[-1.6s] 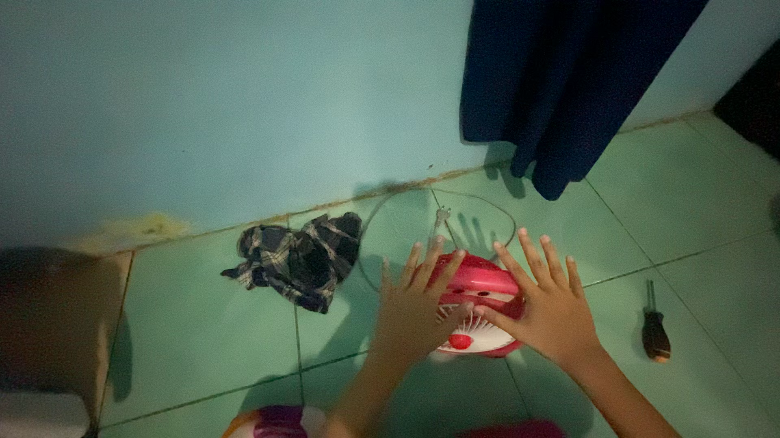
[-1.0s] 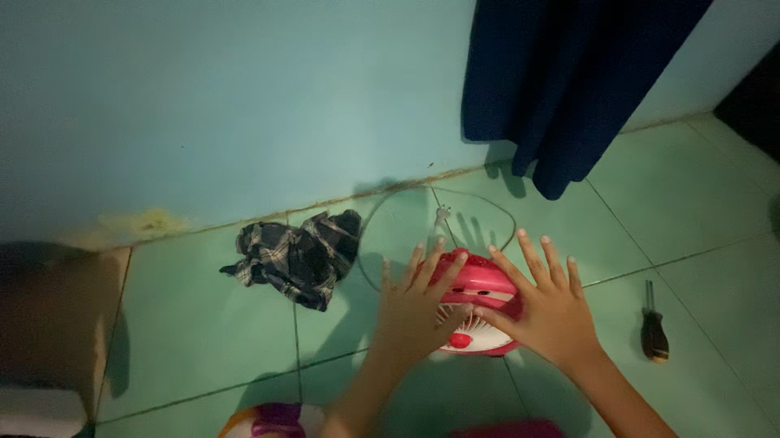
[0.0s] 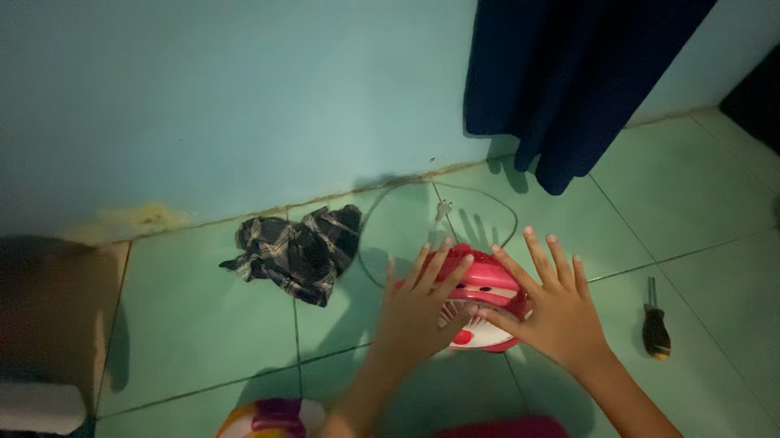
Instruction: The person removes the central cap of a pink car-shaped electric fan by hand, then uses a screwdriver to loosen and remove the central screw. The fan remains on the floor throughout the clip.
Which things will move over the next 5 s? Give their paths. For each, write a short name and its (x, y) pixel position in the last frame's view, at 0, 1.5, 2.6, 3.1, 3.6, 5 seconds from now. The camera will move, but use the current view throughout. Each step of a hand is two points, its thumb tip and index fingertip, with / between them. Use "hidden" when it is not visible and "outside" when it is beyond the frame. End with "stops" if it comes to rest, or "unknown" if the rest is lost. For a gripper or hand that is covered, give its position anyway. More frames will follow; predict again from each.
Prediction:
pink car-shaped electric fan: (468, 301) (468, 295) (490, 303) (501, 331) (505, 323) (496, 329)
left hand: (475, 312)/(468, 259) (430, 299)/(407, 271) (449, 270)/(421, 259) (447, 300)/(431, 300) (408, 313)/(404, 320) (446, 294)/(426, 296)
right hand: (478, 322)/(495, 250) (567, 310)/(571, 300) (552, 293)/(560, 302) (550, 303)/(564, 310) (547, 297)/(553, 293) (478, 318)/(506, 326)

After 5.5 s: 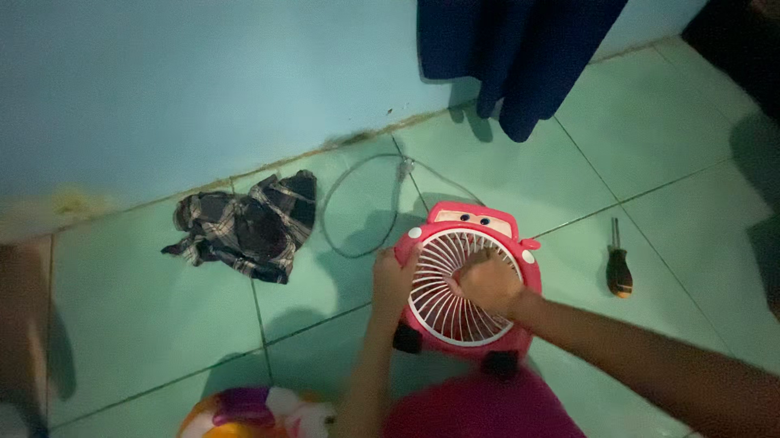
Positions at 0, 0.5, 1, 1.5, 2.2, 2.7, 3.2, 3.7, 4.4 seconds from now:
left hand: (417, 250)/(396, 255) (423, 242)/(406, 250) (419, 261)/(396, 266) (437, 311)/(399, 311) (408, 271)/(387, 255) (413, 253)/(408, 231) (484, 331)/(431, 285) (470, 320)/(431, 294) (414, 276)/(391, 258)
right hand: (447, 285)/(477, 280) (454, 277)/(482, 266) (460, 290)/(477, 268) (460, 273)/(485, 278) (450, 276)/(479, 267) (459, 297)/(469, 265) (457, 290)/(482, 270) stops

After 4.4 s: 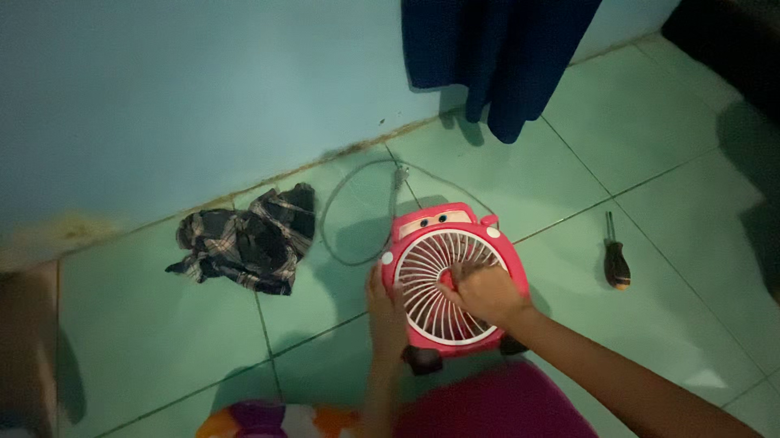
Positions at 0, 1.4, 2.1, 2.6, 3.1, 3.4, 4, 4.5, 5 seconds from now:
pink car-shaped electric fan: (451, 282) (446, 283) (429, 282) (433, 285) (441, 284) (441, 280) (445, 285) (440, 275) (433, 279)
left hand: (398, 282)/(376, 265) (410, 312)/(373, 296) (450, 343)/(403, 339) (416, 330)/(380, 335) (392, 299)/(364, 289) (387, 282)/(357, 274) (394, 245)/(388, 240) (386, 291)/(369, 272) (446, 340)/(403, 344)
right hand: (438, 289)/(463, 275) (432, 280)/(455, 270) (421, 273)/(451, 275) (424, 280)/(451, 285) (426, 282)/(457, 290) (427, 285)/(460, 292) (445, 302)/(475, 283) (440, 289)/(460, 264) (430, 282)/(459, 268)

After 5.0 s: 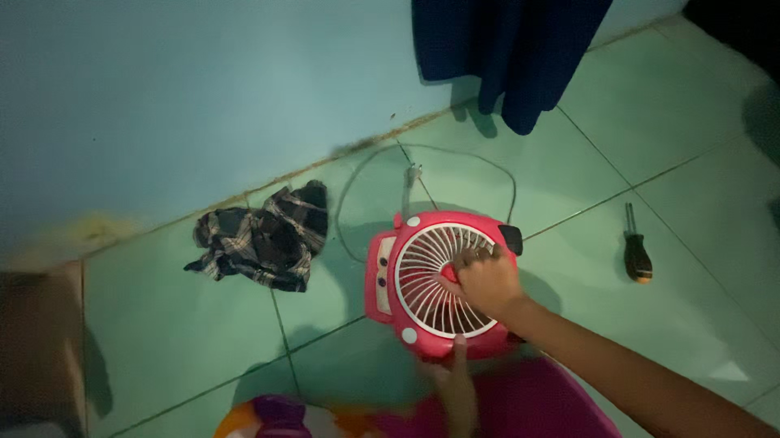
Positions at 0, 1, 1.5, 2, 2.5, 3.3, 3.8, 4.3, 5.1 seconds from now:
pink car-shaped electric fan: (444, 279) (467, 276) (458, 273) (447, 280) (456, 280) (459, 282) (455, 274) (458, 280) (460, 280)
left hand: (456, 340)/(414, 343) (414, 251)/(399, 240) (399, 267)/(391, 265) (440, 338)/(403, 337) (408, 310)/(392, 308) (414, 244)/(397, 236) (410, 297)/(394, 292) (404, 280)/(387, 275) (405, 270)/(399, 264)
right hand: (439, 281)/(469, 267) (454, 286)/(473, 262) (447, 289)/(468, 258) (436, 278)/(466, 282) (446, 283)/(475, 272) (453, 298)/(472, 271) (445, 281)/(477, 267) (449, 291)/(465, 267) (442, 281)/(473, 279)

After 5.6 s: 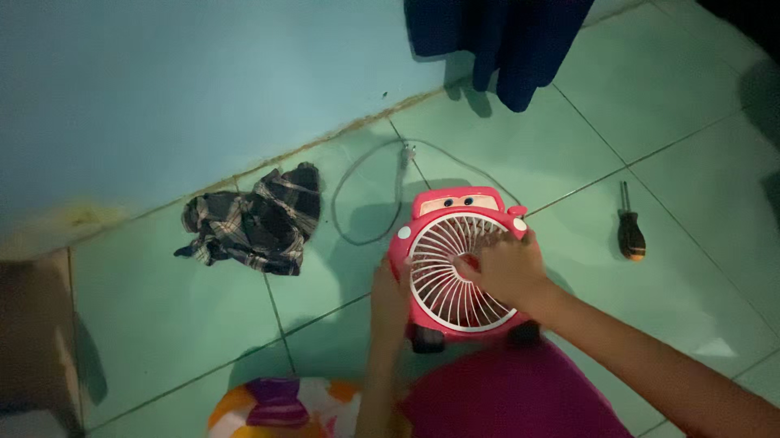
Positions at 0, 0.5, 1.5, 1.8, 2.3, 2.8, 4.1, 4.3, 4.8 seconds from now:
left hand: (407, 260)/(391, 254) (407, 264)/(396, 259) (410, 265)/(388, 257) (409, 264)/(393, 262) (412, 257)/(382, 235) (430, 263)/(413, 236) (435, 262)/(409, 235) (434, 263)/(416, 237) (434, 265)/(421, 238)
right hand: (459, 265)/(488, 266) (451, 269)/(479, 255) (452, 269)/(482, 259) (454, 274)/(476, 248) (447, 269)/(458, 241) (461, 283)/(468, 251) (464, 280)/(467, 255) (459, 287)/(465, 253) (452, 261)/(479, 267)

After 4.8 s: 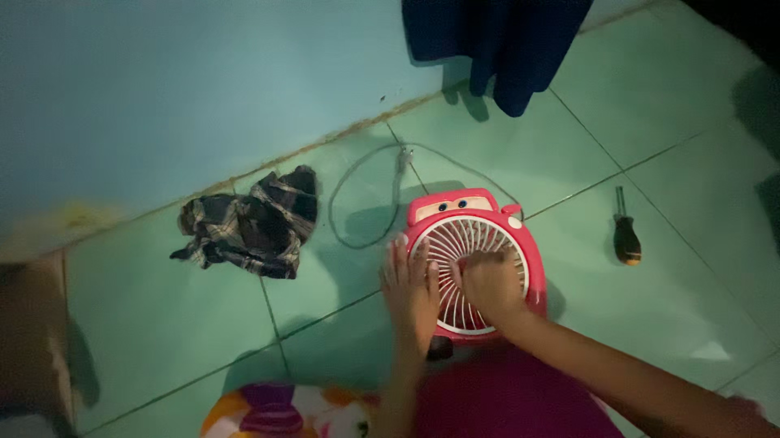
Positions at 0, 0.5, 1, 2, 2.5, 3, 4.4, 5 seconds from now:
left hand: (435, 267)/(422, 240) (435, 262)/(405, 232) (440, 263)/(423, 228) (430, 268)/(416, 243) (435, 263)/(417, 230) (435, 270)/(406, 247) (433, 260)/(434, 232) (425, 267)/(413, 240)
right hand: (453, 263)/(480, 270) (451, 267)/(476, 270) (456, 288)/(467, 264) (453, 272)/(481, 272) (454, 283)/(485, 267) (462, 282)/(484, 251) (454, 284)/(476, 262) (465, 303)/(463, 254)

